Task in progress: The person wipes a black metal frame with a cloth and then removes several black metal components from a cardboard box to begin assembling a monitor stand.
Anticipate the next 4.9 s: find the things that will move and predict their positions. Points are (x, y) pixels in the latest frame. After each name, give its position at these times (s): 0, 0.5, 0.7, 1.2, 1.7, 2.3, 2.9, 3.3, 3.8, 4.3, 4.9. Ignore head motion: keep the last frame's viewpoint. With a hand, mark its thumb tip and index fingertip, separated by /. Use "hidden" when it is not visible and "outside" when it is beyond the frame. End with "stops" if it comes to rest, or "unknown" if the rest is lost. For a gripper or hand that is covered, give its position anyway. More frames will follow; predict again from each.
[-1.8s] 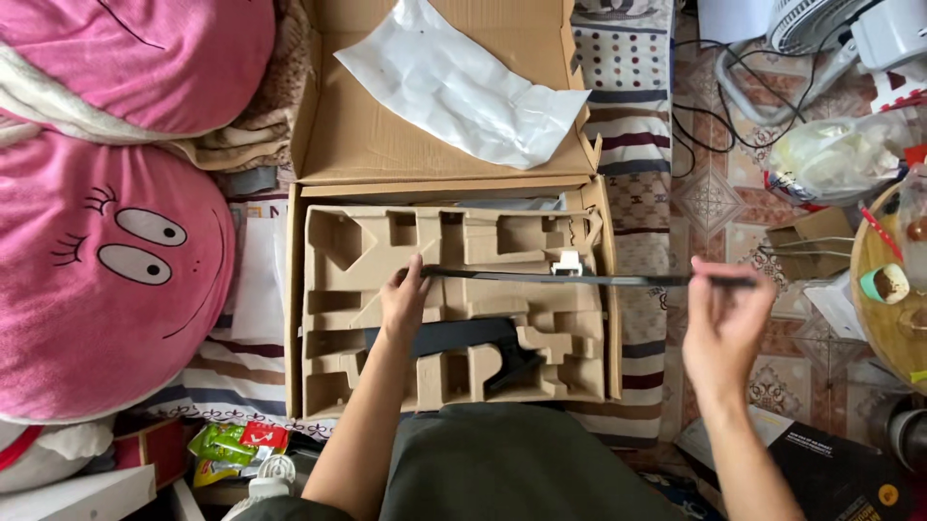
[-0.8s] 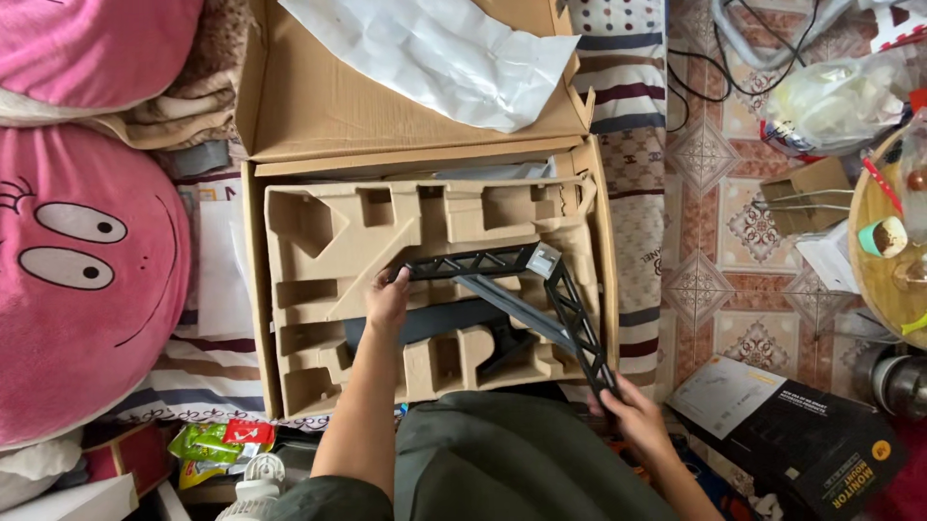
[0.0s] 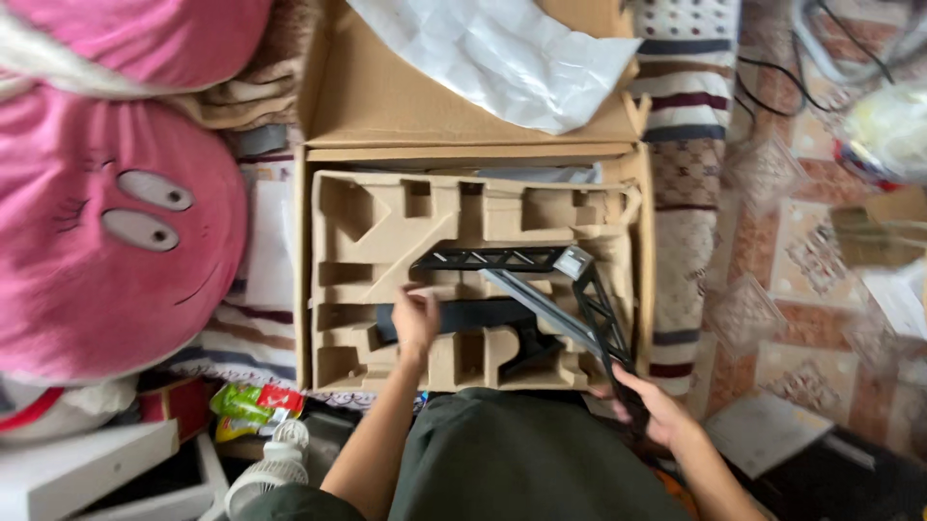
V-shaped metal lattice stand base: (558, 297) (564, 295) (517, 276) (409, 253) (418, 250) (422, 255) (421, 260) (424, 254) (430, 258) stops
left hand: (431, 294)/(420, 287) (454, 329)/(456, 329) (388, 338)/(380, 331) (335, 356)/(309, 330) (361, 333)/(330, 303) (360, 353)/(335, 333) (360, 349)/(328, 331) (366, 347)/(327, 323) (364, 346)/(323, 318) (366, 342)/(328, 317) (335, 303)/(322, 265)
right hand: (610, 367)/(608, 375) (644, 400)/(625, 388) (596, 369)/(579, 343) (495, 264)/(497, 255) (502, 285)/(512, 278) (498, 282)/(520, 277) (497, 291)/(517, 293) (500, 276)/(522, 273) (501, 289)/(537, 289) (498, 286)/(534, 261) (513, 302)/(527, 266)

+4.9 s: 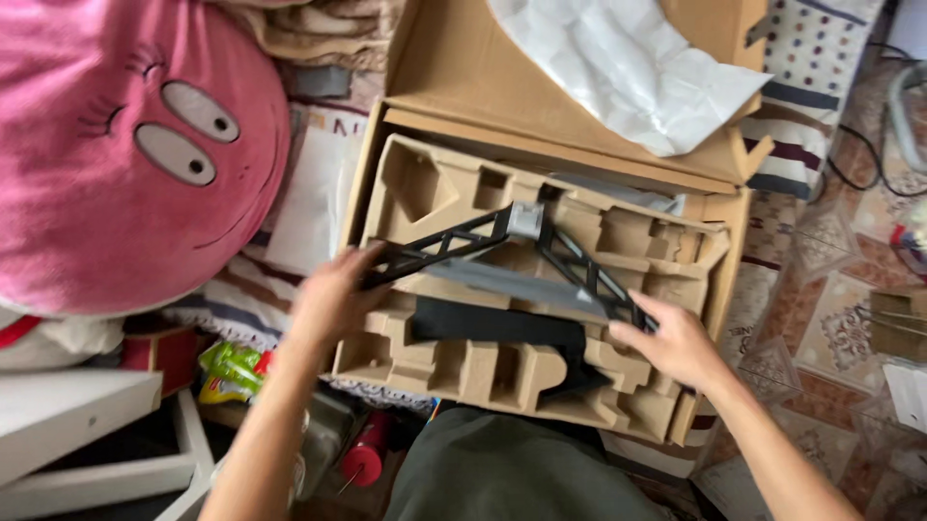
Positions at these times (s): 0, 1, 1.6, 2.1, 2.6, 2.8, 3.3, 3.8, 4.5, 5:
V-shaped metal lattice stand base: (517, 265) (688, 264) (862, 316) (777, 336) (876, 370) (862, 365) (895, 381) (920, 384) outside outside
left hand: (392, 291)/(385, 246) (649, 404)/(654, 387) outside outside/(708, 495) outside outside outside outside/(713, 511) outside/(722, 436) outside/(698, 520)
right hand: (606, 339)/(620, 300) (718, 471)/(629, 466) outside (787, 432)/(719, 455) (869, 435)/(746, 432) (859, 427)/(752, 432) (868, 458)/(765, 461) (813, 502)/(775, 461) outside outside

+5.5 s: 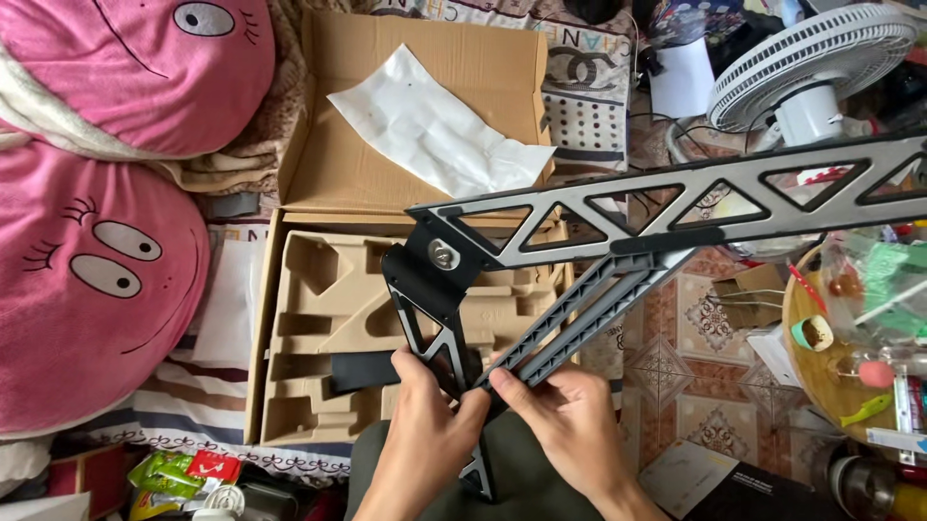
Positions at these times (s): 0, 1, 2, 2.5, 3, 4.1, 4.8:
V-shaped metal lattice stand base: (543, 289) (532, 276) (543, 285) (492, 350) (403, 331) (424, 301) (428, 302)
left hand: (476, 387)/(441, 375) (467, 382)/(442, 345) (480, 384)/(463, 359) (401, 399)/(405, 433) (318, 338)/(316, 368) (363, 321)/(351, 296) (349, 301)/(347, 313)
right hand: (497, 380)/(487, 364) (495, 363)/(486, 349) (536, 337)/(530, 331) (473, 372)/(471, 368) (497, 378)/(511, 318) (490, 332)/(502, 311) (499, 312)/(502, 314)

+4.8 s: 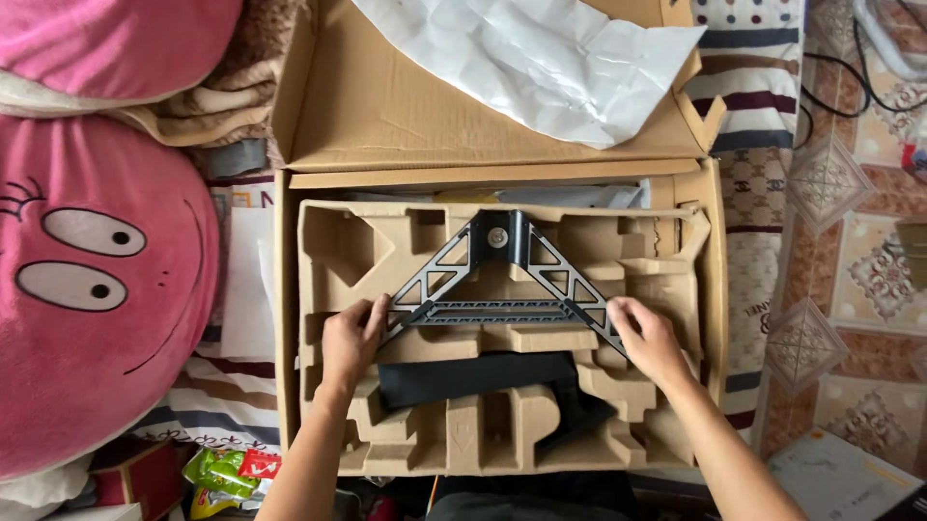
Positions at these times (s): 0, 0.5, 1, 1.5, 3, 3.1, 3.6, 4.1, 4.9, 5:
left hand: (386, 301)/(386, 314) (385, 294)/(383, 318) (377, 293)/(375, 320) (411, 334)/(398, 281) (446, 333)/(423, 270) (447, 335)/(425, 270) (529, 251)/(520, 231) (626, 209)/(628, 200) (630, 203)/(621, 199) (629, 201)/(619, 197)
right hand: (604, 307)/(604, 305) (611, 300)/(616, 344) (603, 301)/(604, 347) (520, 313)/(558, 269) (537, 274)/(552, 233) (595, 245)/(599, 236) (666, 249)/(683, 250) (683, 256)/(684, 237) (693, 252)/(706, 213) (695, 252)/(708, 210)

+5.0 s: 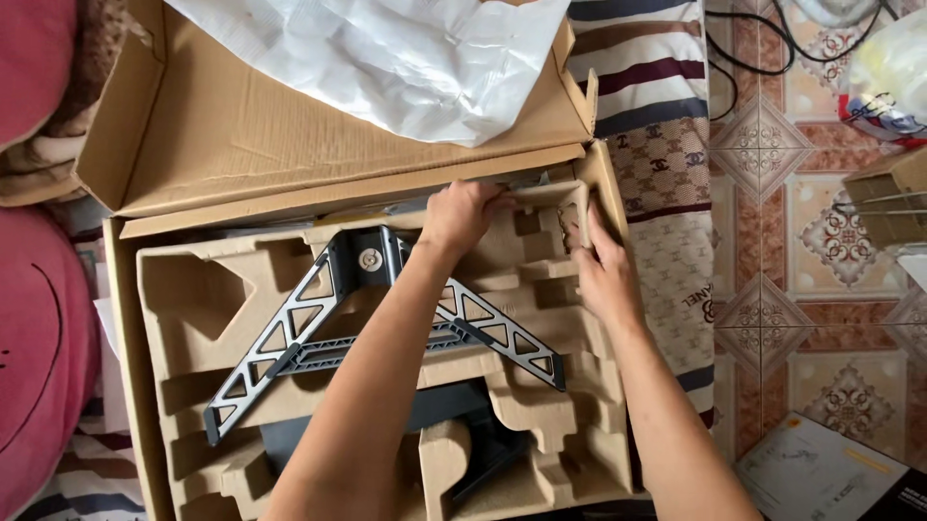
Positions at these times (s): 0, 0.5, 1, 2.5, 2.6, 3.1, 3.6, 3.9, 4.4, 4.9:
left hand: (509, 201)/(502, 197) (318, 317)/(311, 285) (250, 436)/(183, 409) outside outside outside outside outside outside outside
right hand: (581, 251)/(590, 200) (570, 235)/(582, 210) (559, 233)/(593, 207) (567, 511)/(573, 487) (567, 503)/(573, 483) (568, 501)/(576, 482) (564, 496)/(573, 480) (562, 499)/(572, 483) (563, 490)/(573, 476) (563, 493)/(567, 482)

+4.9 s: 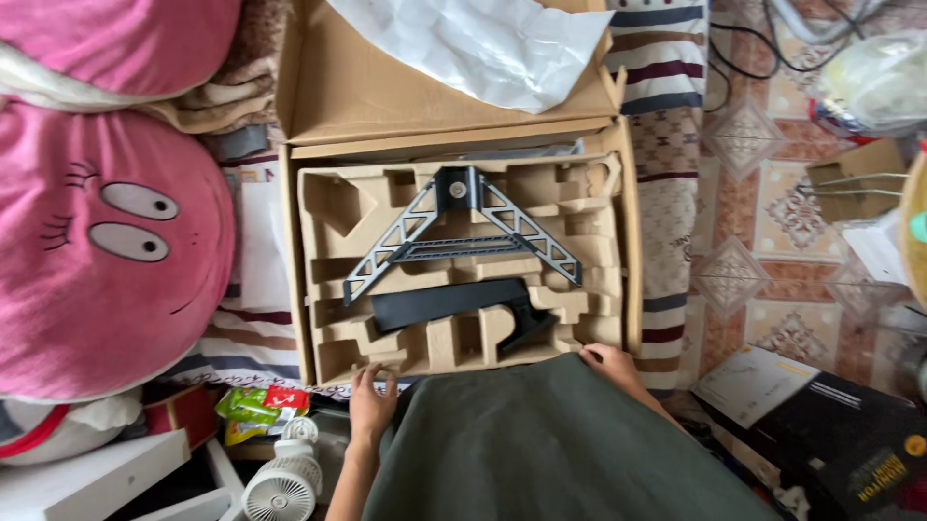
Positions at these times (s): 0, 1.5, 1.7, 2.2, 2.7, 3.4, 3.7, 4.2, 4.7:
black monitor stand column: (462, 298) (461, 300) (460, 297) (461, 301) (534, 281) (600, 272) (590, 262) (604, 277) (653, 309)
left hand: (392, 375)/(382, 363) (378, 412)/(365, 394) (377, 414)/(369, 398) (382, 410)/(373, 395) (375, 402)/(370, 391) (384, 407)/(383, 396) (386, 398)/(384, 388) (405, 275)/(377, 234) (410, 292)/(387, 242)
right hand: (577, 348)/(578, 352) (520, 317)/(528, 323) (518, 329)/(522, 327) (529, 330)/(539, 328) (618, 338)/(617, 334) (667, 353)/(670, 352) (658, 345)/(661, 344) (671, 371)/(664, 373) (715, 407)/(687, 423)

